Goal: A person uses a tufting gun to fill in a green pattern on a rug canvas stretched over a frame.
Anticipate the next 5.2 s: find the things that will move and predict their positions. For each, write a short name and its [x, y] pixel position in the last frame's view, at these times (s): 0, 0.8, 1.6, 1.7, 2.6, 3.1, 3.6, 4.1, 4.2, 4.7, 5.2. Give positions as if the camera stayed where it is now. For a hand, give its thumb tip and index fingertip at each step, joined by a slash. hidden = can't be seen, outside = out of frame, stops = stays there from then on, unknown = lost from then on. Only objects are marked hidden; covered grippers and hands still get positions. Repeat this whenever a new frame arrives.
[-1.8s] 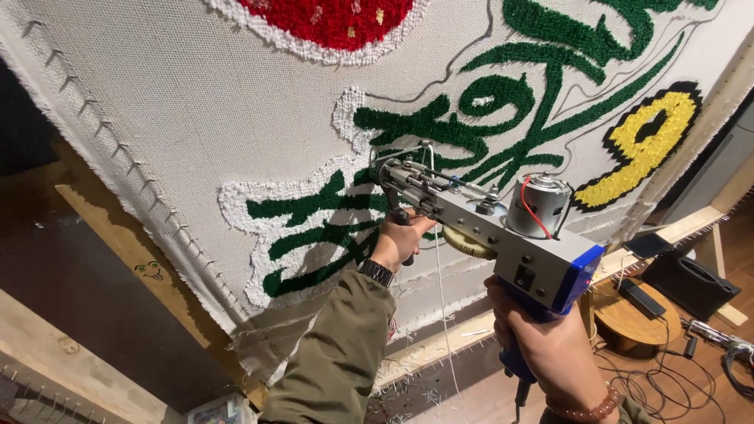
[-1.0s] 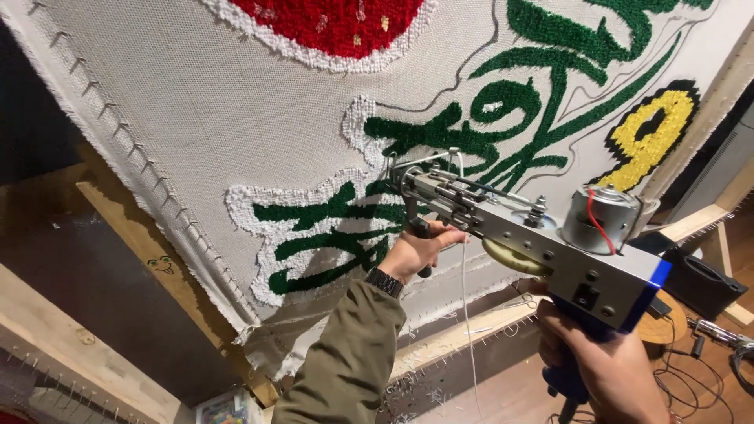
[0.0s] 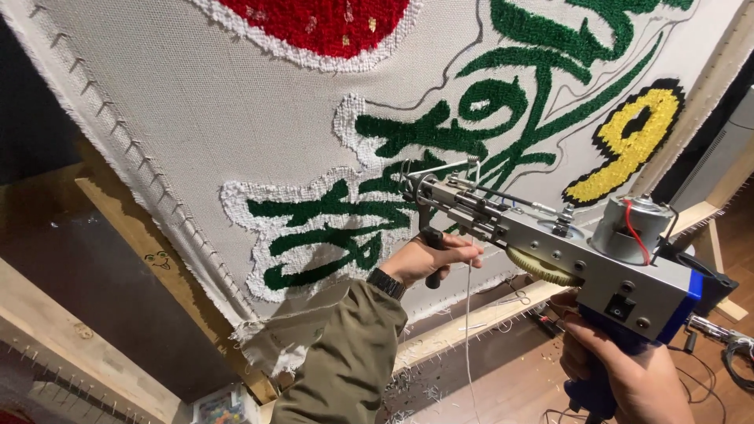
silver and blue tufting gun: [565, 259] [525, 249] [512, 252] [507, 253] [473, 228] [480, 224] [481, 221] [505, 226] [515, 234] [550, 251] [576, 266]
white yarn strand: [468, 318] [450, 309] [445, 307] [443, 307] [440, 290] [450, 282] [464, 278] [480, 272] [486, 284] [519, 302] [511, 320]
left hand: [475, 253]/[480, 254] [456, 239]/[454, 244] [450, 237]/[447, 242] [446, 236]/[450, 238] [426, 217]/[425, 219] [429, 211]/[417, 219] [430, 204]/[424, 211] [445, 215]/[450, 210] [451, 221]/[458, 221] [483, 234]/[446, 224] [499, 256]/[503, 263]
right hand: [568, 321]/[556, 312] [529, 306]/[529, 304] [514, 303]/[503, 284] [512, 307]/[507, 283] [479, 289]/[472, 279] [481, 285]/[475, 270] [483, 277]/[478, 265] [507, 282]/[497, 259] [524, 296]/[519, 296] [563, 320]/[552, 300] [582, 330]/[565, 316]

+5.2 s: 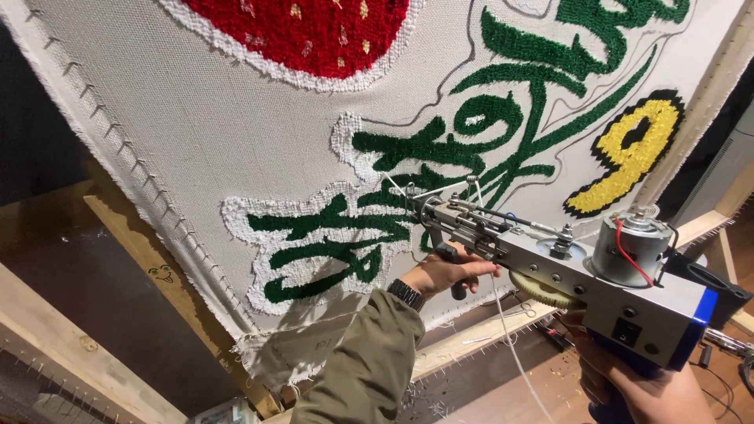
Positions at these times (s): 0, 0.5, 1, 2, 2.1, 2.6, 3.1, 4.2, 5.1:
silver and blue tufting gun: [570, 278] [592, 291] [586, 290] [529, 248] [526, 247] [489, 235] [476, 228] [550, 248] [524, 243]
white yarn strand: [507, 333] [503, 348] [501, 348] [479, 321] [481, 321] [482, 310] hidden [472, 310] [455, 315]
left hand: [493, 268]/[498, 275] [496, 293]/[501, 298] [502, 288]/[505, 286] [464, 246]/[468, 249] [462, 246]/[466, 245] [443, 229]/[441, 231] [435, 221]/[415, 235] [464, 231]/[474, 238] [461, 242]/[469, 248]
right hand: [578, 343]/[561, 329] [604, 360]/[582, 340] [598, 357]/[577, 341] [536, 304]/[525, 287] [530, 306]/[534, 310] [507, 309]/[524, 290] [481, 298]/[478, 280] [551, 304]/[544, 293] [530, 304]/[517, 286]

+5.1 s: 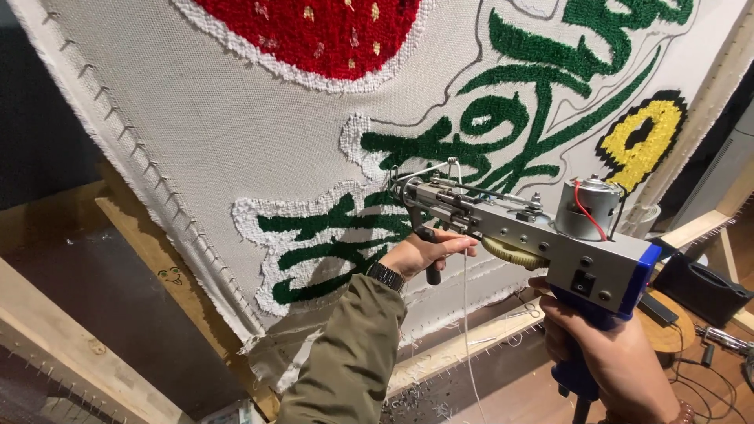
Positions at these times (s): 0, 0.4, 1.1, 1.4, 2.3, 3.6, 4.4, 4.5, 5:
silver and blue tufting gun: [536, 243] [521, 235] [492, 231] [496, 226] [557, 256] [524, 242] [485, 232] [485, 229] [527, 251]
white yarn strand: [465, 316] [467, 309] [459, 297] [471, 292] [499, 315] [482, 311] [468, 313] [466, 313] [457, 314]
left hand: [471, 242]/[478, 248] [463, 234]/[469, 238] [447, 222]/[447, 223] [445, 217]/[447, 216] [487, 245]/[479, 253] [468, 240]/[472, 243] [443, 220]/[435, 225] [443, 218]/[428, 224] [466, 238]/[470, 241]
right hand: [545, 303]/[530, 285] [526, 290]/[516, 277] [498, 285]/[491, 279] [503, 283]/[498, 269] [564, 318]/[548, 297] [535, 298]/[519, 278] [495, 299]/[490, 280] [495, 298]/[490, 279] [531, 301]/[524, 296]

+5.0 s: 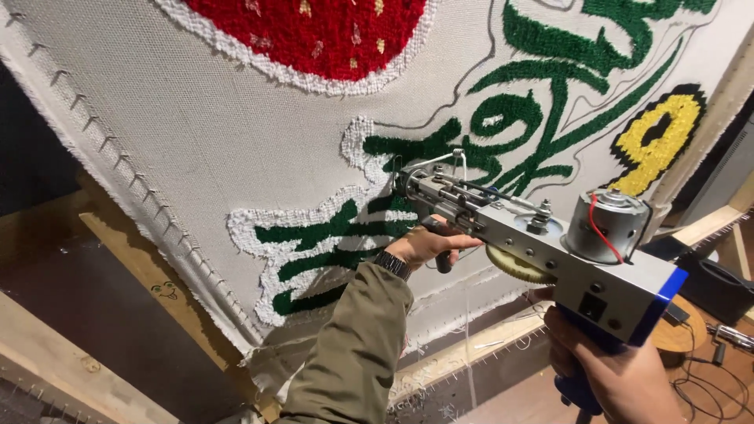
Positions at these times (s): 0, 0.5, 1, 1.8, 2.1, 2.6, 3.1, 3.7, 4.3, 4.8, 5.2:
silver and blue tufting gun: [542, 259] [613, 284] [610, 306] [603, 328] [575, 341] [526, 345] [504, 367] [450, 357] [344, 362] [406, 351] [426, 352]
white yarn strand: [467, 324] [506, 338] [512, 334] [512, 351] [481, 365] [448, 404] [433, 413] [530, 408] [595, 404] [561, 405] [525, 406]
left hand: [475, 243]/[480, 246] [516, 262]/[508, 271] [400, 195]/[385, 189] [430, 294]/[442, 255] [461, 349]/[460, 305] [445, 353]/[434, 377] [415, 362]/[407, 379] [347, 385]/[361, 395] [272, 402]/[306, 394] [356, 385]/[361, 398] [376, 376]/[371, 402]
right hand: [549, 316]/[540, 309] [620, 354]/[593, 323] [610, 369]/[589, 343] [611, 397]/[593, 366] [596, 403]/[594, 399] [567, 390]/[566, 397] [590, 419]/[551, 411] [498, 386]/[499, 387] [716, 382]/[731, 400] unknown

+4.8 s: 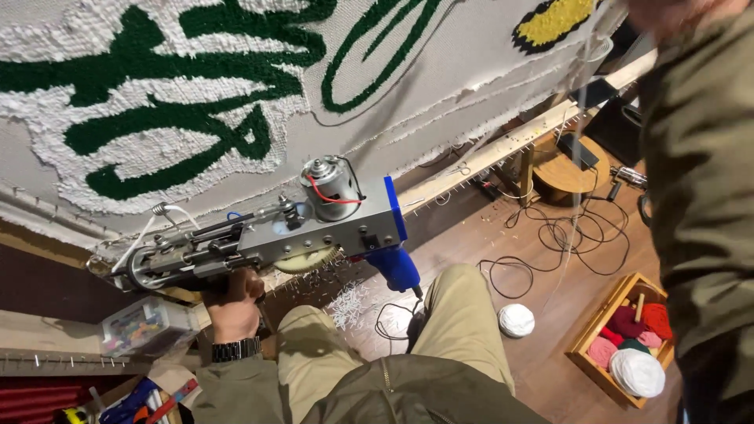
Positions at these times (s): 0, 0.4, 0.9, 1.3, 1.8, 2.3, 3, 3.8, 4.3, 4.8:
silver and blue tufting gun: [300, 238] [322, 237] [375, 222] [466, 215] [494, 205] [488, 205] [486, 201] [502, 172] [517, 92] [488, 70]
white yarn strand: [466, 264] [429, 273] [360, 289] [372, 278] [398, 264] [387, 259] [369, 286] [370, 275] [372, 222] [362, 206]
left hand: [243, 281]/[249, 294] [264, 269]/[257, 298] [292, 246]/[289, 262] [375, 236]/[345, 220] [399, 211]/[374, 180] [392, 209]/[383, 198] [390, 219]/[385, 221] [393, 191]/[380, 170] [342, 106]/[352, 101] [327, 89]/[336, 88]

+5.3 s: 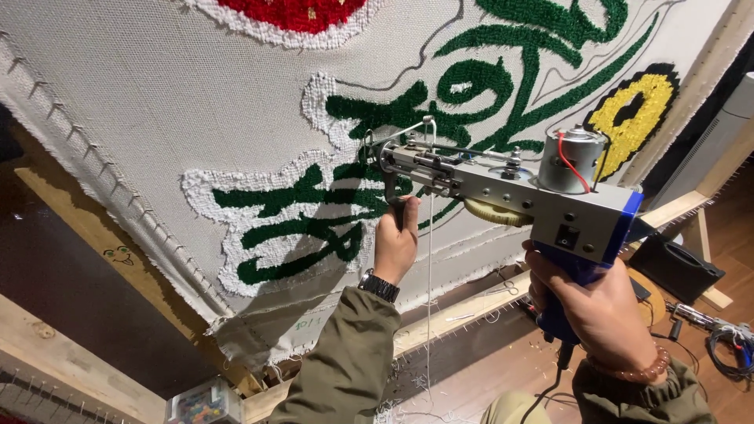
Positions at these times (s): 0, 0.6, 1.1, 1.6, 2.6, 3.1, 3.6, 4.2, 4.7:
silver and blue tufting gun: [518, 200] [470, 198] [461, 194] [489, 203] [542, 226] [521, 220] [479, 199] [474, 193] [522, 215]
white yarn strand: [429, 289] [417, 280] [404, 270] [430, 288] [445, 304] [429, 302] [425, 295] [443, 294] [461, 294]
left hand: [414, 202]/[421, 208] [392, 187]/[405, 194] [390, 180]/[404, 189] [410, 191]/[409, 179] [453, 226]/[455, 233] [444, 227]/[443, 230] [433, 203]/[434, 201] [428, 192]/[426, 185] [446, 209]/[451, 210]
right hand: [535, 263]/[527, 253] [470, 253]/[481, 255] [467, 247]/[479, 252] [497, 265]/[494, 246] [554, 292]/[552, 280] [531, 281]/[537, 272] [492, 270]/[494, 252] [481, 261]/[489, 247] [532, 283]/[519, 258]

